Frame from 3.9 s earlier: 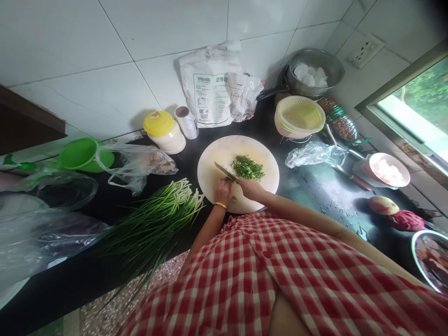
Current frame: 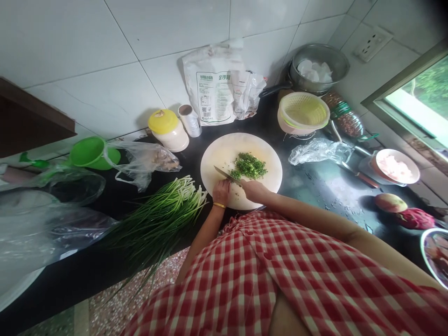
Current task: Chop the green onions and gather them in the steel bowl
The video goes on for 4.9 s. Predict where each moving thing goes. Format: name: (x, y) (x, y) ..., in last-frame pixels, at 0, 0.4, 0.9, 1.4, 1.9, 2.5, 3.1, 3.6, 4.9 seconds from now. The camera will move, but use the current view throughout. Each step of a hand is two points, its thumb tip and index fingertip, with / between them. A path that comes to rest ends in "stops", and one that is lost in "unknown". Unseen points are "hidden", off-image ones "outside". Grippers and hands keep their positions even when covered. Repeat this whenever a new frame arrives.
steel cleaver: (227, 175) (226, 177) (227, 178) (223, 178) (225, 177) (227, 178) (225, 178) (221, 180) (220, 181)
right hand: (247, 189)/(241, 185) (244, 191)/(239, 187) (247, 191)/(242, 187) (241, 191)/(237, 187) (243, 191)/(238, 187) (244, 191)/(239, 187) (243, 191)/(238, 188) (238, 193)/(234, 189) (240, 194)/(235, 191)

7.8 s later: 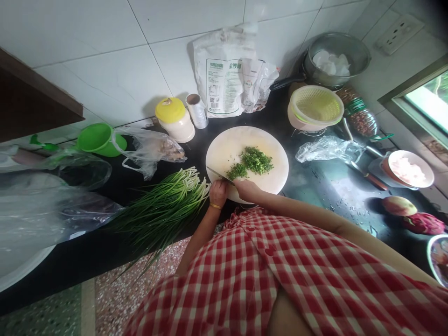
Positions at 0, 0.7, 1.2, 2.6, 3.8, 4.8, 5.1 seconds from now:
steel cleaver: (221, 175) (226, 176) (225, 181) (225, 183) (235, 175) (231, 184) (233, 182)
right hand: (242, 189)/(237, 186) (244, 189)/(239, 186) (243, 195)/(238, 190) (244, 196)/(240, 192) (252, 188)/(249, 184) (254, 196)/(248, 192) (255, 194)/(249, 191)

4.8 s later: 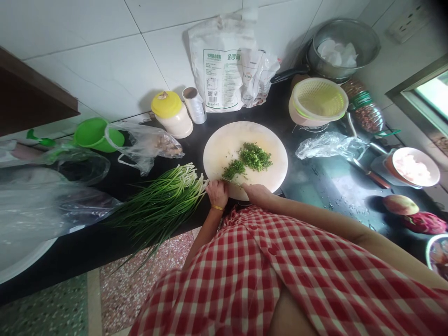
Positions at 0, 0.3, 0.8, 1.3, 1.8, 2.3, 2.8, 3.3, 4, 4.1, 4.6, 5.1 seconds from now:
steel cleaver: (228, 181) (230, 178) (229, 179) (226, 177) (248, 149) (244, 161) (270, 149) (279, 135) (280, 158) (286, 160) (264, 187) (254, 175)
pile of chopped green onions: (253, 157) (253, 157) (253, 157) (253, 157) (251, 153) (246, 148) (254, 154) stops
left hand: (226, 185)/(225, 184) (229, 186)/(227, 184) (225, 184)/(225, 182) (206, 179)/(210, 177) (217, 168)/(222, 164) (272, 160)/(275, 147) (272, 156)/(267, 139) (247, 146)/(249, 147) (259, 152)/(258, 140) (254, 145)/(253, 140) (242, 153)/(245, 153) (201, 200)/(193, 190)
right hand: (250, 193)/(245, 189) (252, 191)/(246, 188) (252, 193)/(246, 189) (241, 184)/(240, 184) (263, 160)/(260, 160) (273, 157)/(271, 159) (278, 151)/(279, 155) (289, 149)/(291, 155) (289, 167)/(293, 170) (296, 173)/(302, 177) (283, 192)/(285, 197) (268, 180)/(269, 183)

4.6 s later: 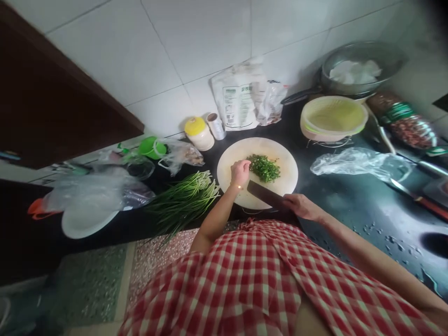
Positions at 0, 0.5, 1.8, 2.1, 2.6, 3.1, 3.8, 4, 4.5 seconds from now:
steel cleaver: (266, 195) (259, 184) (260, 184) (260, 183) (247, 176) (248, 174) (250, 171) stops
handful of whole green onions: hidden (186, 198) (149, 193) (54, 189) (191, 195) (201, 195) (213, 187) stops
left hand: (246, 162)/(250, 162) (211, 201)/(206, 191) (147, 166)/(150, 169) (121, 154)/(117, 151) (217, 183)/(215, 182) (230, 187)/(230, 186) (242, 179)/(243, 172) (240, 175)/(242, 171) (243, 177)/(246, 173)
right hand: (284, 201)/(287, 208) (273, 189)/(273, 193) (274, 195)/(274, 198) (273, 197)/(271, 197) (258, 187)/(259, 189) unknown

